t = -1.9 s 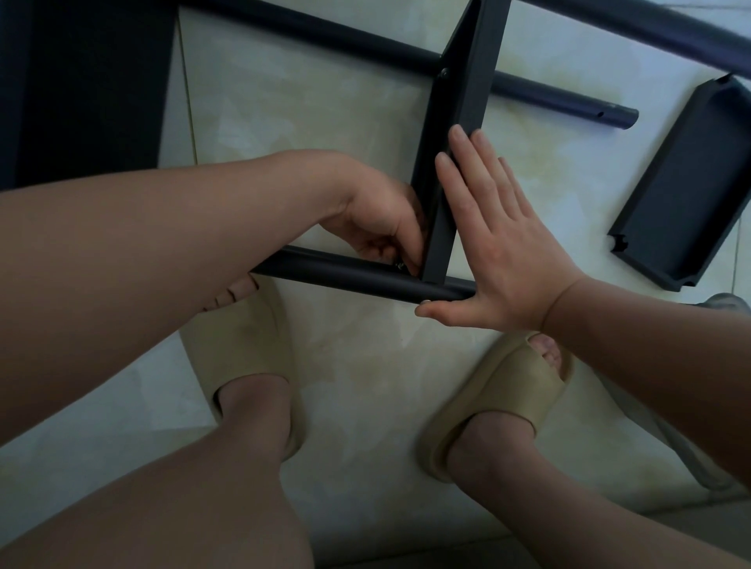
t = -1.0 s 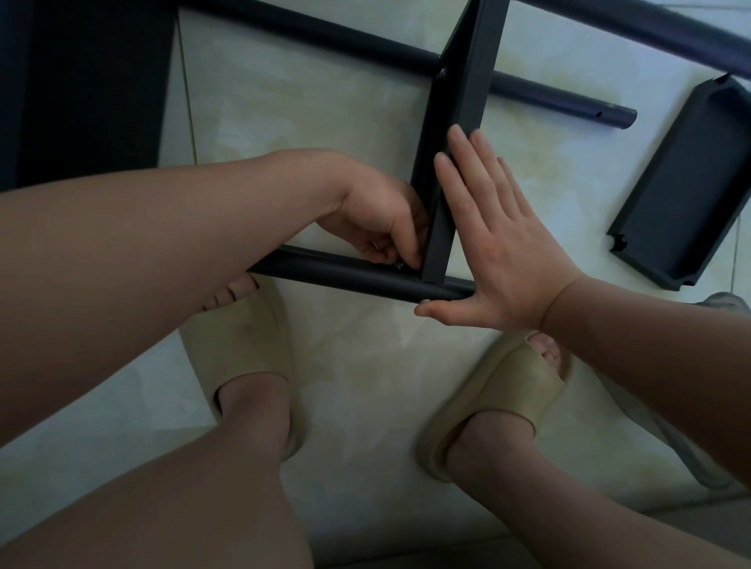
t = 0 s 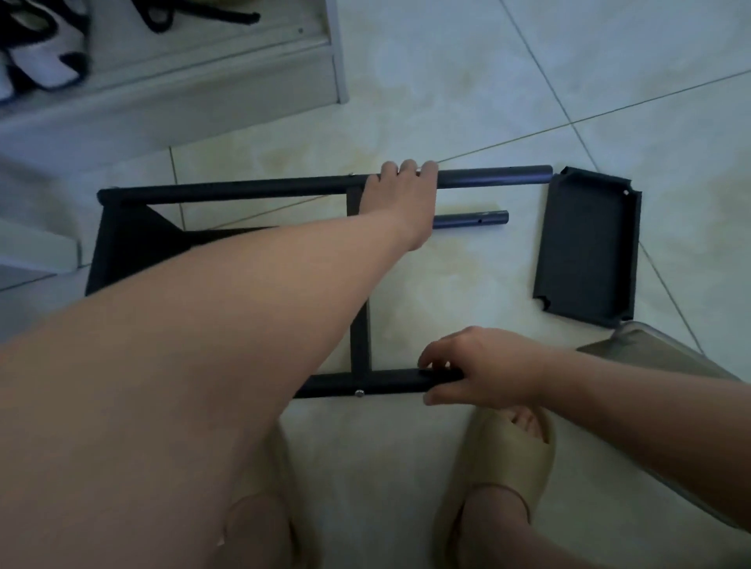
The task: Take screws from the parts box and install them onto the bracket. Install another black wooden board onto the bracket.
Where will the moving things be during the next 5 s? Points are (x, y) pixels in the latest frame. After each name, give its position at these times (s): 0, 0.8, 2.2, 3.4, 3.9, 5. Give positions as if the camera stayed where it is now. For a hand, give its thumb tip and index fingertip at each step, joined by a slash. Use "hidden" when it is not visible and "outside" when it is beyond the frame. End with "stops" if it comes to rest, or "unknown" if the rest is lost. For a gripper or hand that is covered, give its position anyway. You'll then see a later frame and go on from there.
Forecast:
black shelf rack frame: (358, 293) (330, 222) (115, 177) (116, 168) stops
black notched shelf board: (588, 246) (588, 246) (588, 246) (588, 246) (588, 246) (684, 216)
left hand: (406, 211)/(422, 170) outside outside (617, 382)/(567, 297) (585, 307)/(537, 280) (600, 245)/(605, 234)
right hand: (422, 396)/(418, 367) (491, 308)/(465, 288) (464, 143)/outside outside (623, 258)/(649, 216) outside/(741, 222)

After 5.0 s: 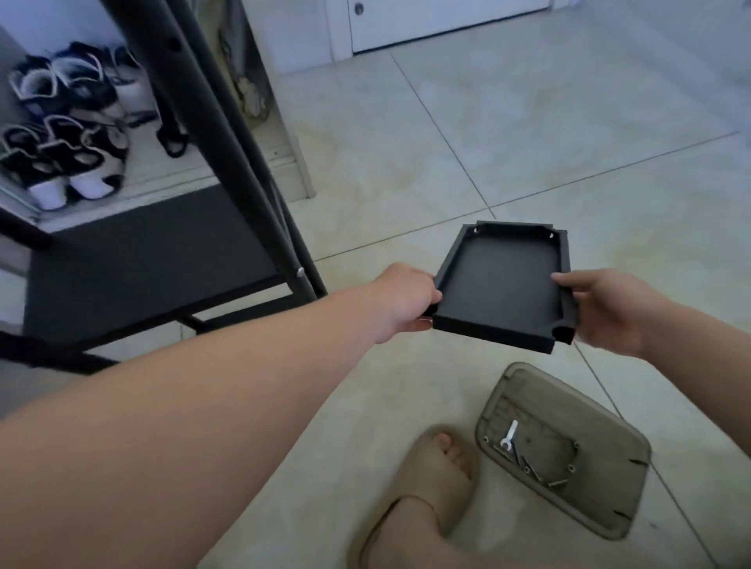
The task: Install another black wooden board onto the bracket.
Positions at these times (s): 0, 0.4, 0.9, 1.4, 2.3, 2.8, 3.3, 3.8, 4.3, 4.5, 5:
black notched shelf board: (505, 282) (613, 199) hidden hidden hidden outside outside outside outside outside outside
left hand: (434, 301)/(444, 294) (195, 413)/(360, 242) unknown
right hand: (550, 281)/(536, 285) outside unknown

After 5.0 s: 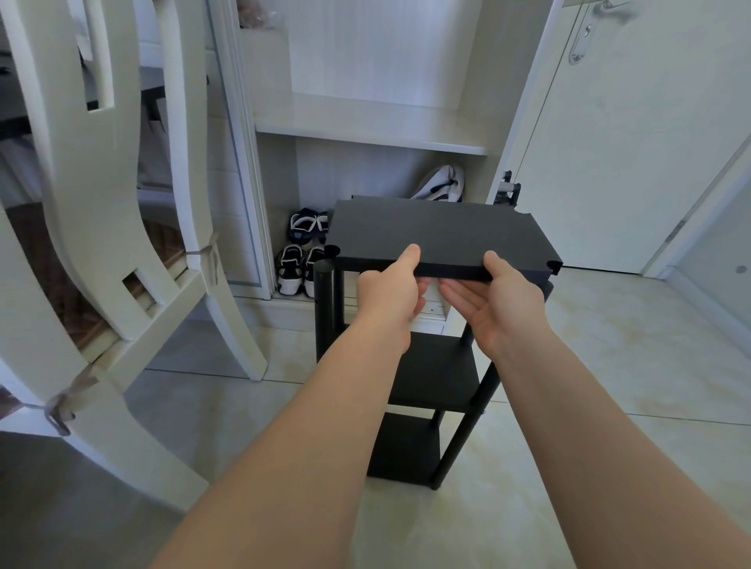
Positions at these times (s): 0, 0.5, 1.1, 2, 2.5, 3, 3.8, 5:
black shelf rack frame: (428, 372) (428, 372) (428, 372) (428, 372) (428, 372) (428, 372) (428, 372) (414, 359)
black notched shelf board: (439, 237) (432, 243) (431, 242) (425, 258) (424, 277) (427, 273) (424, 278) (470, 256)
left hand: (413, 248)/(408, 264) (406, 254)/(405, 269) (401, 253)/(396, 265) (402, 269)/(399, 282) (399, 292)/(395, 302) (400, 292)/(399, 299) (364, 368)/(343, 373) (418, 320)/(419, 305)
right hand: (479, 258)/(472, 262) (472, 260)/(464, 267) (468, 262)/(461, 267) (462, 283)/(456, 288) (455, 301)/(451, 308) (460, 299)/(455, 303) (445, 324)/(441, 338) (501, 268)/(483, 240)

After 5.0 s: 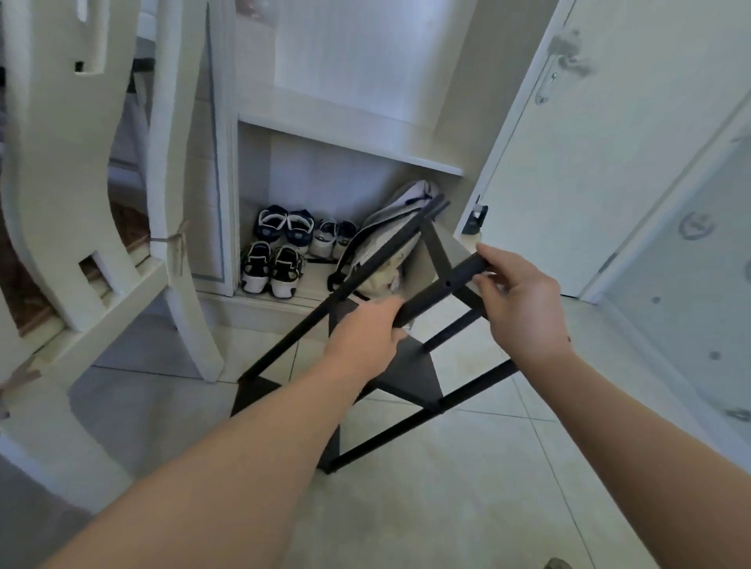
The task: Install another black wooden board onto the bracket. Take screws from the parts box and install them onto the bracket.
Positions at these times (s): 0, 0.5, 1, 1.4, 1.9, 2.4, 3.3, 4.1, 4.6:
black shelf rack frame: (393, 364) (399, 386) (409, 417) (365, 408) (328, 393) (325, 390) (325, 390) (325, 390) (332, 389)
black notched shelf board: (455, 267) (529, 391) (522, 441) (482, 431) (454, 413) (448, 421) stops
silver screw: hidden hidden hidden hidden hidden hidden hidden (531, 443) (469, 433)
left hand: (402, 326)/(403, 311) (492, 399)/(493, 387) (500, 445)/(502, 441) (458, 434)/(462, 429) (442, 443)/(457, 433) outside/(524, 550) outside (460, 454)/(462, 457) (443, 406)/(444, 409)
right hand: (487, 281)/(472, 254) (573, 402)/(573, 390) (567, 467)/(569, 458) (525, 451)/(527, 444) (502, 475)/(507, 453) outside outside (532, 450)/(527, 450) (486, 441)/(477, 437)

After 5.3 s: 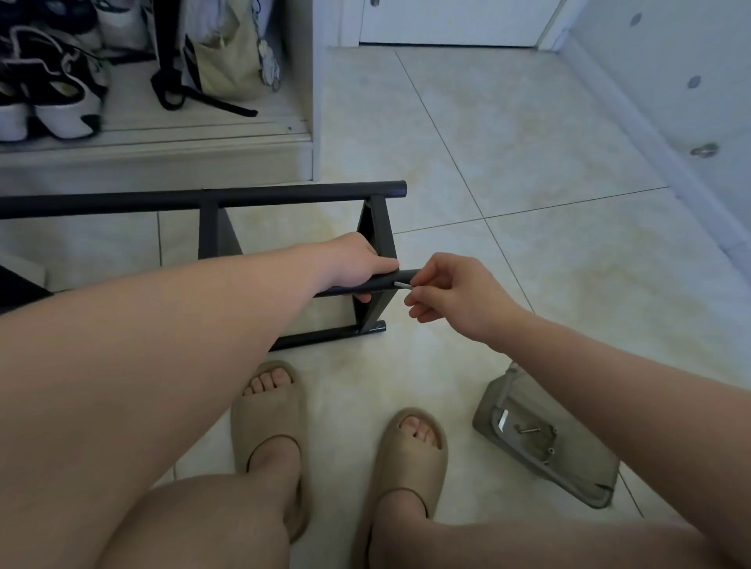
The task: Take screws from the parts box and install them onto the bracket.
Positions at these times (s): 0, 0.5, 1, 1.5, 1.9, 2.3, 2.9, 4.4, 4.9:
black shelf rack frame: (219, 241) (217, 240) (215, 242) (218, 241) (219, 241) (221, 247) (211, 257) stops
left hand: (394, 260)/(378, 283) (389, 261)/(377, 280) (390, 260)/(378, 283) (387, 257)/(380, 279) (384, 257)/(379, 280) (377, 260)/(371, 255) (511, 368)/(500, 346) (492, 413)/(496, 413) (493, 380)/(489, 388)
right hand: (422, 294)/(422, 293) (409, 294)/(406, 297) (403, 291)/(399, 296) (396, 289)/(403, 286) (390, 280)/(412, 275) (410, 306)/(423, 288) (561, 405)/(556, 356) (486, 417)/(486, 410) (532, 402)/(531, 397)

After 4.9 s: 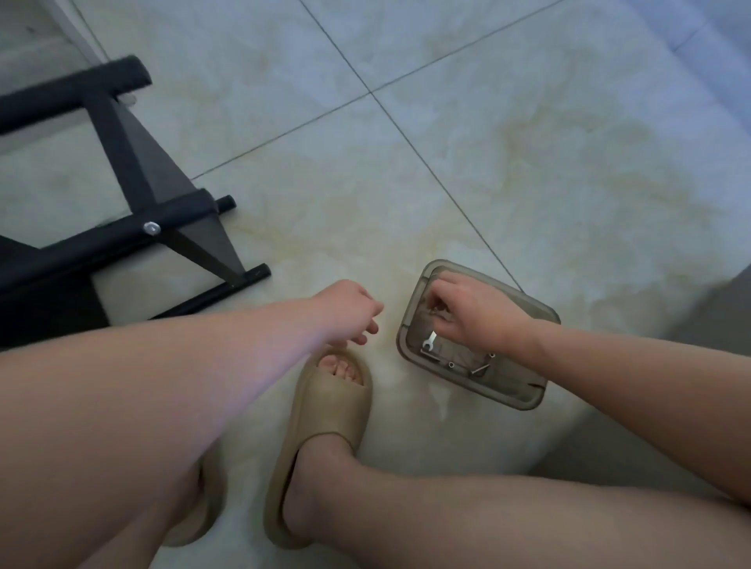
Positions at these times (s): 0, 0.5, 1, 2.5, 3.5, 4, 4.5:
black shelf rack frame: (70, 246) (70, 246) (78, 228) (139, 330) (139, 362) (134, 345) (131, 347)
black notched shelf board: (158, 194) (158, 194) (165, 204) (276, 440) (288, 545) (289, 534) (288, 533)
small silver nut: (432, 312) (136, 267) hidden hidden hidden outside outside
left hand: (379, 304)/(378, 314) (133, 191)/(213, 259) (2, 248)/outside outside outside outside outside
right hand: (433, 314)/(434, 307) (159, 269)/(132, 260) (81, 205)/(93, 157) outside/(235, 552) outside/(249, 531) outside/(248, 528) outside/(248, 527)

